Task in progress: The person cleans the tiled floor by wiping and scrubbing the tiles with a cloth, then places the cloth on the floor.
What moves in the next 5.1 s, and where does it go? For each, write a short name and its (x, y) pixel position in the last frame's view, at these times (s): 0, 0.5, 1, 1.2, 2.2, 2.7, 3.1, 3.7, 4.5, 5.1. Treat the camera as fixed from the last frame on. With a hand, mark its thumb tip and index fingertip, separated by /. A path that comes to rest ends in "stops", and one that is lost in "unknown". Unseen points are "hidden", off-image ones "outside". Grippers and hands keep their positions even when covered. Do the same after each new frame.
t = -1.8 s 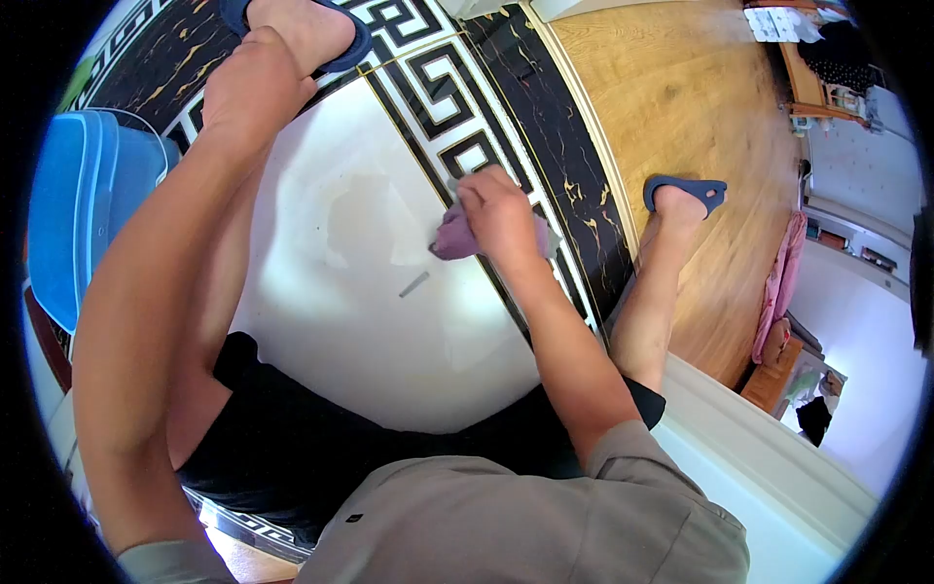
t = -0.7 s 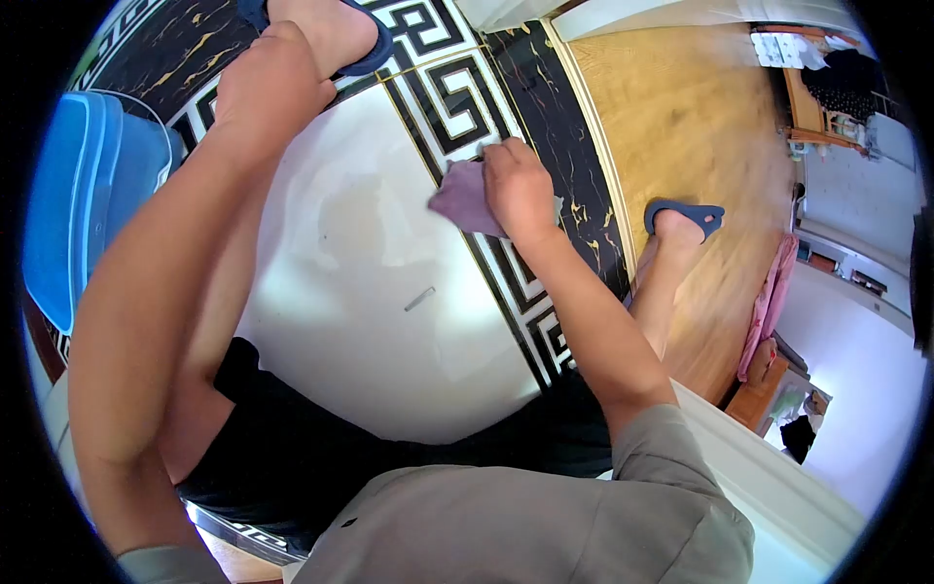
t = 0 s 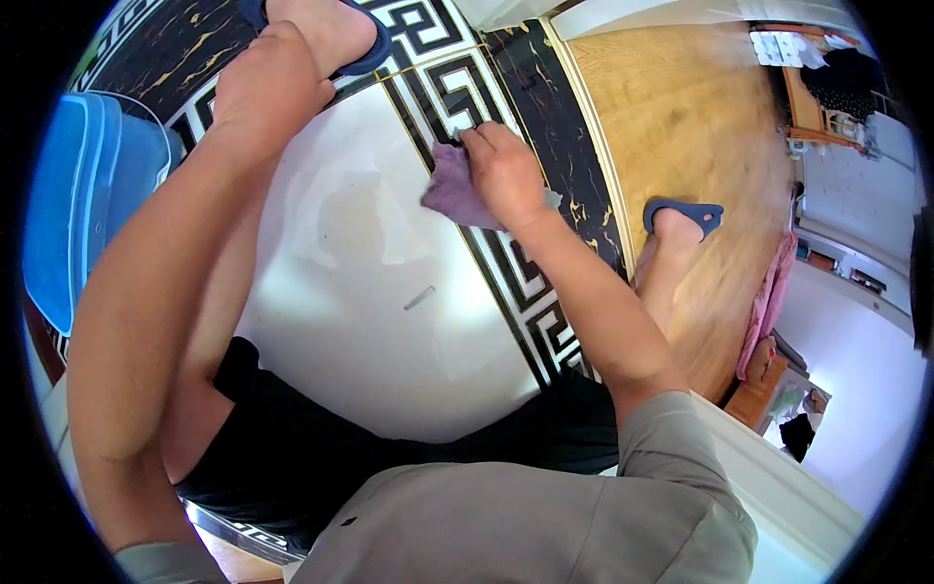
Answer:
purple and gray cloth: (482, 188) (479, 188) (480, 186) (480, 190) (482, 189) (480, 189) (479, 198) (480, 197) (454, 194) (453, 194)
right hand: (478, 149)/(471, 135) (478, 150)/(472, 137) (476, 149)/(472, 140) (464, 154)/(457, 145) (493, 150)/(493, 147) (479, 165)/(471, 148) (471, 172)/(462, 155) (471, 173)/(462, 156) (435, 153)/(433, 148) (437, 154)/(446, 151)

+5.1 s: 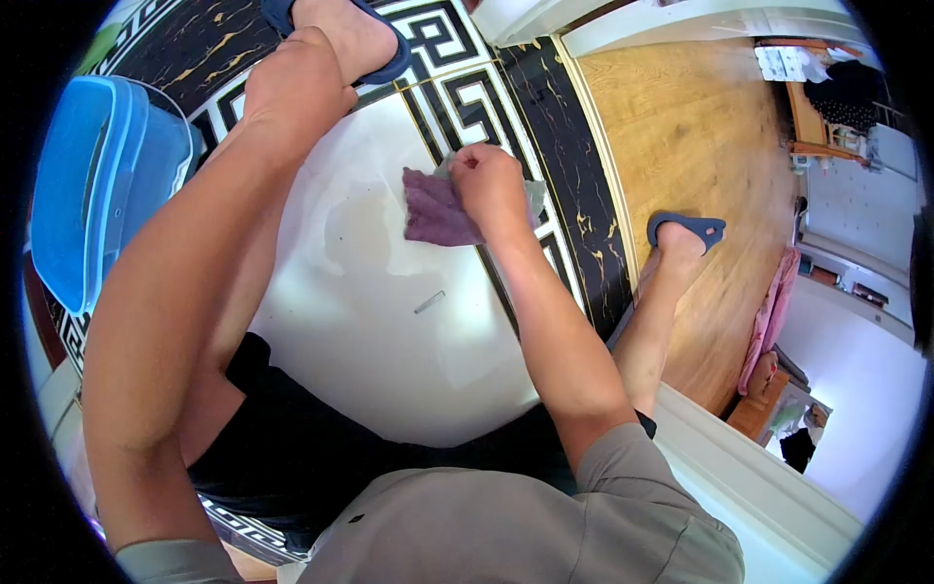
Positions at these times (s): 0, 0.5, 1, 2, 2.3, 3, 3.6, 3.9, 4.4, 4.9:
purple and gray cloth: (466, 203) (462, 192) (452, 170) (442, 146) (461, 177) (455, 147) (455, 144) (470, 177) (463, 162) (486, 190)
right hand: (452, 164)/(460, 161) (453, 136)/(462, 139) (446, 109)/(447, 112) (430, 87)/(439, 92) (462, 146)/(468, 149) (445, 80)/(447, 86) (444, 83)/(451, 88) (477, 147)/(484, 151) (465, 114)/(470, 118) (487, 155)/(494, 156)

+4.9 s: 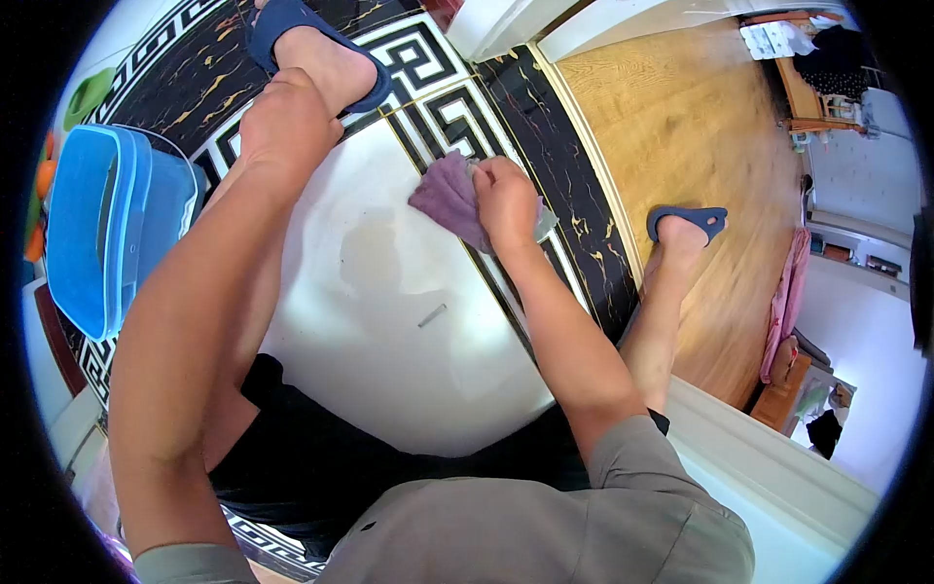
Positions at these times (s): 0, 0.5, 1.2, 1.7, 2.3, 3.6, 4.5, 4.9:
purple and gray cloth: (476, 203) (462, 177) (459, 172) (458, 162) (466, 171) (464, 173) (481, 195) (491, 190)
right hand: (473, 169)/(481, 169) (455, 120)/(462, 122) (455, 114)/(458, 119) (449, 101)/(456, 106) (476, 116)/(482, 118) (456, 120)/(458, 127) (458, 217)/(462, 190) (467, 212)/(478, 179)

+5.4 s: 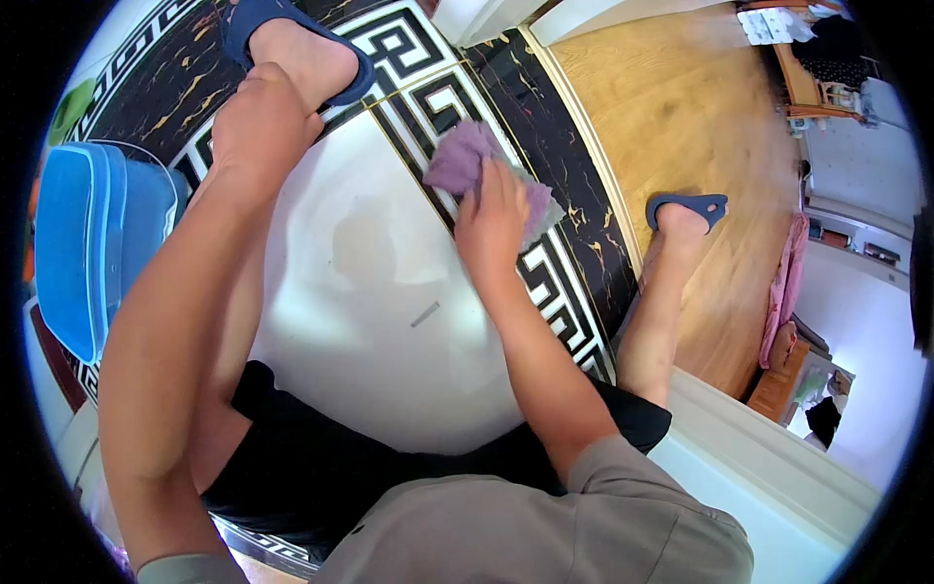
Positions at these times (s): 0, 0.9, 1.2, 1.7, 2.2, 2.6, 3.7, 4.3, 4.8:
purple and gray cloth: (492, 180) (460, 150) (464, 149) (475, 162) (464, 151) (463, 152) (468, 227) (493, 175) (504, 163)
right hand: (469, 193)/(484, 163) (437, 165)/(449, 132) (439, 162)/(450, 134) (452, 169)/(460, 145) (438, 157)/(446, 134) (433, 149)/(445, 126) (448, 262)/(450, 234) (470, 195)/(482, 172) (478, 178)/(488, 161)

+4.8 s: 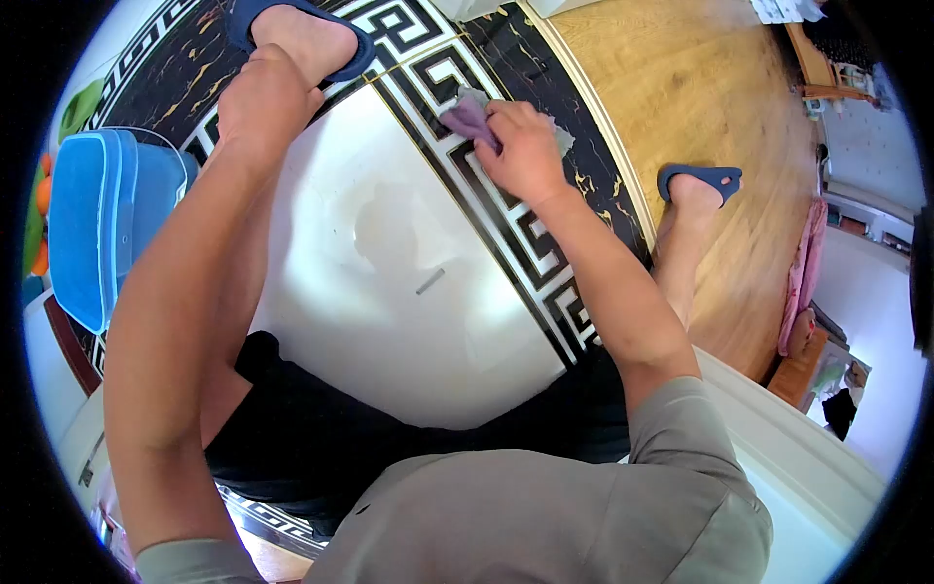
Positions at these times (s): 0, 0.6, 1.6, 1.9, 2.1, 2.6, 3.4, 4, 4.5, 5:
purple and gray cloth: (505, 128) (458, 151) (422, 179) (520, 113) (494, 32) (471, 60) (432, 71) (423, 116) (411, 121) (599, 290)
right hand: (480, 144)/(488, 127) (436, 185)/(442, 166) (418, 200)/(419, 181) (533, 100)/(542, 100) (498, 52)/(511, 26) (451, 58)/(446, 42) (430, 74)/(406, 60) (425, 151)/(404, 139) (399, 156)/(379, 136) (627, 289)/(629, 270)

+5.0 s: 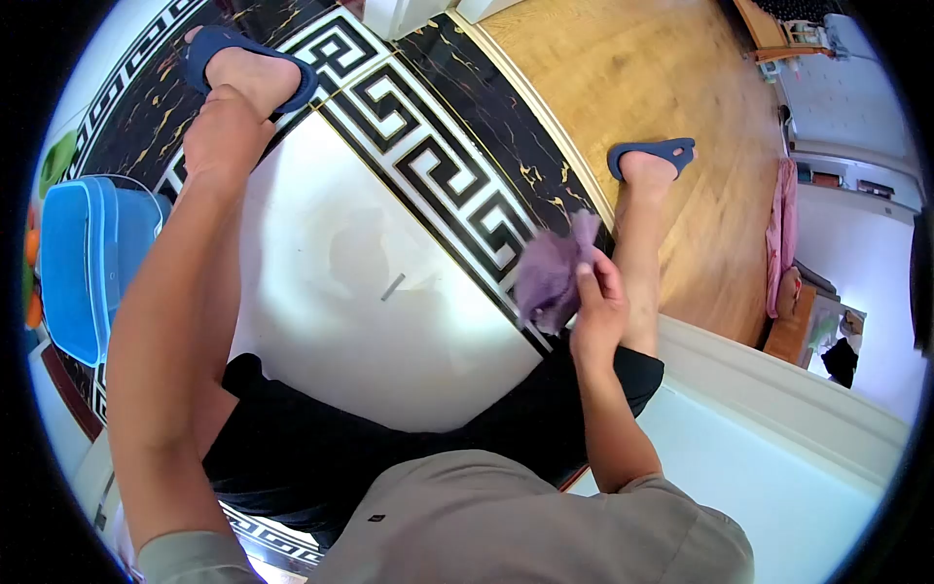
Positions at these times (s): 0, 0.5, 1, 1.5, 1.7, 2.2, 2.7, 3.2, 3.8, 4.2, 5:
purple and gray cloth: (555, 272) (539, 280) (357, 168) (555, 316) (523, 322) (390, 162) (568, 316) (477, 160) (579, 272) (467, 90) (457, 75)
right hand: (582, 266)/(582, 248) (529, 292)/(539, 259) (320, 180)/(324, 157) (563, 312)/(557, 288) (526, 309)/(544, 291) (386, 154)/(392, 132) (579, 305)/(582, 286) (453, 162)/(473, 125) (590, 261)/(590, 244) (448, 86)/(459, 76) (448, 52)/(451, 47)

